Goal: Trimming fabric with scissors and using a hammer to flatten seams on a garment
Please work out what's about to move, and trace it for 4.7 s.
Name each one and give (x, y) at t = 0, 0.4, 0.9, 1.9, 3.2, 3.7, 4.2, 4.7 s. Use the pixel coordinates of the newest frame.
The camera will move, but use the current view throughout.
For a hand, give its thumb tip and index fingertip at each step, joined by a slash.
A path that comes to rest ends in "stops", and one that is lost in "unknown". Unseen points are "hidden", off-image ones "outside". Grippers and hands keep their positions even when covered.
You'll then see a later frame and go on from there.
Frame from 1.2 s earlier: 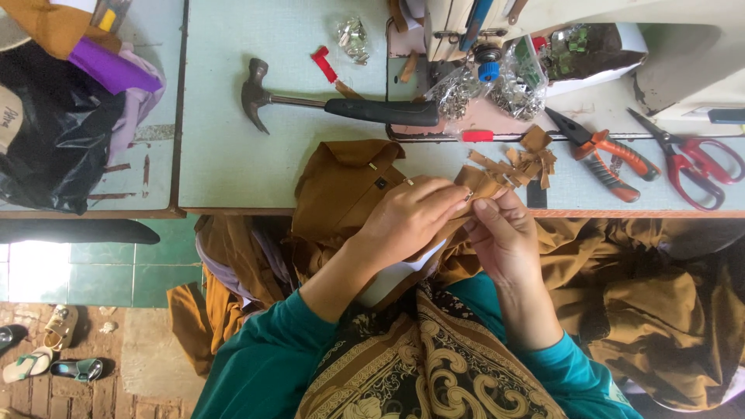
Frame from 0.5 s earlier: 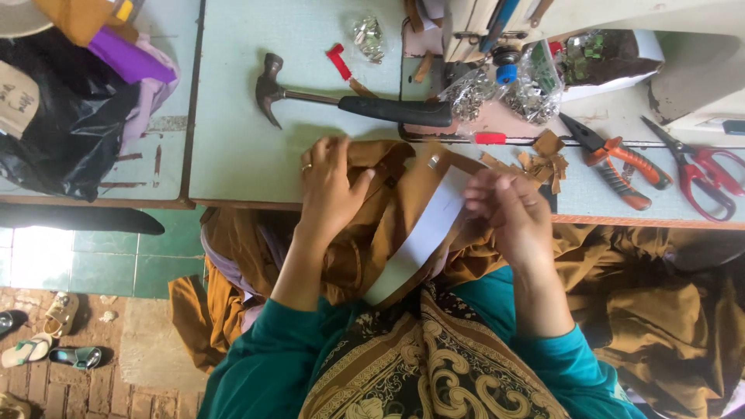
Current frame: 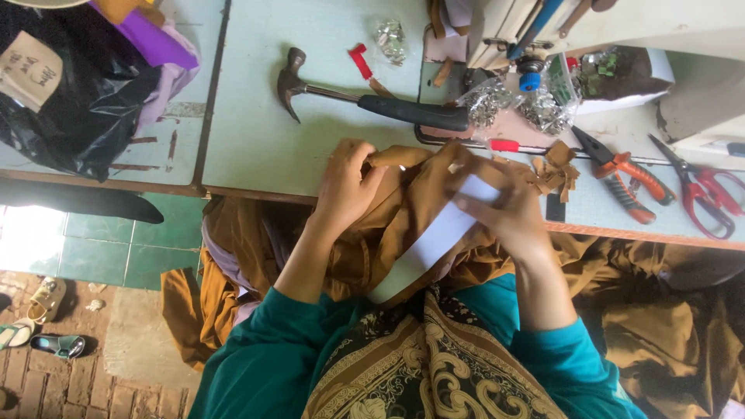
brown garment with white waistband lining: (402, 221) (414, 230) (411, 252) (419, 250) (419, 224) (404, 241) (406, 246) (407, 245)
left hand: (384, 160)/(376, 161) (409, 159)/(405, 164) (438, 185)/(435, 185) (480, 193)/(451, 211) (434, 219)/(423, 188) (434, 199)/(431, 172) (455, 170)/(429, 205) (452, 171)/(427, 203)
right hand: (456, 198)/(477, 161) (506, 201)/(508, 195) (471, 254)/(465, 266) (474, 239)/(469, 239) (488, 231)/(482, 218) (479, 219)/(471, 205) (468, 216)/(456, 200) (458, 216)/(453, 202)

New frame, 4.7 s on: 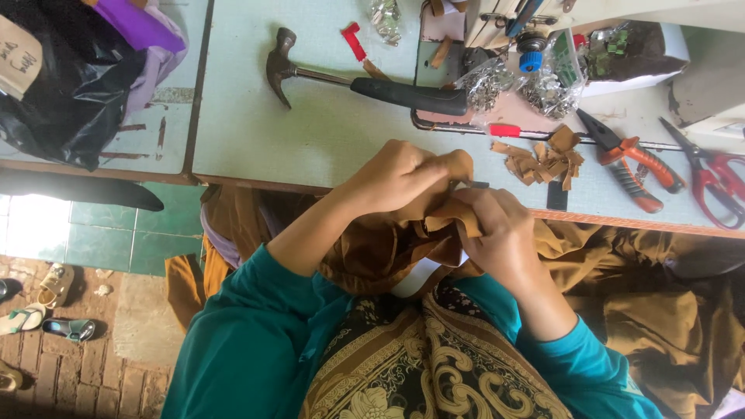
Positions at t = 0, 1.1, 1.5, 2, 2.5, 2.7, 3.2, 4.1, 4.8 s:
brown garment with white waistband lining: (402, 236) (403, 244) (401, 252) (408, 258) (415, 265) (414, 264) (407, 253) (407, 241) (402, 243)
left hand: (448, 159)/(422, 192) (446, 182)/(421, 195) (455, 197)/(442, 203) (458, 210)/(448, 208) (460, 215)/(449, 214) (454, 217)/(444, 213) (474, 214)/(443, 219) (449, 218)/(424, 210) (459, 183)/(433, 208)
right hand: (455, 205)/(449, 191) (467, 214)/(468, 207) (477, 215)/(479, 215) (470, 227)/(479, 223) (468, 233)/(480, 226) (468, 228)/(480, 231) (459, 229)/(475, 234) (465, 222)/(466, 205) (444, 240)/(445, 233)

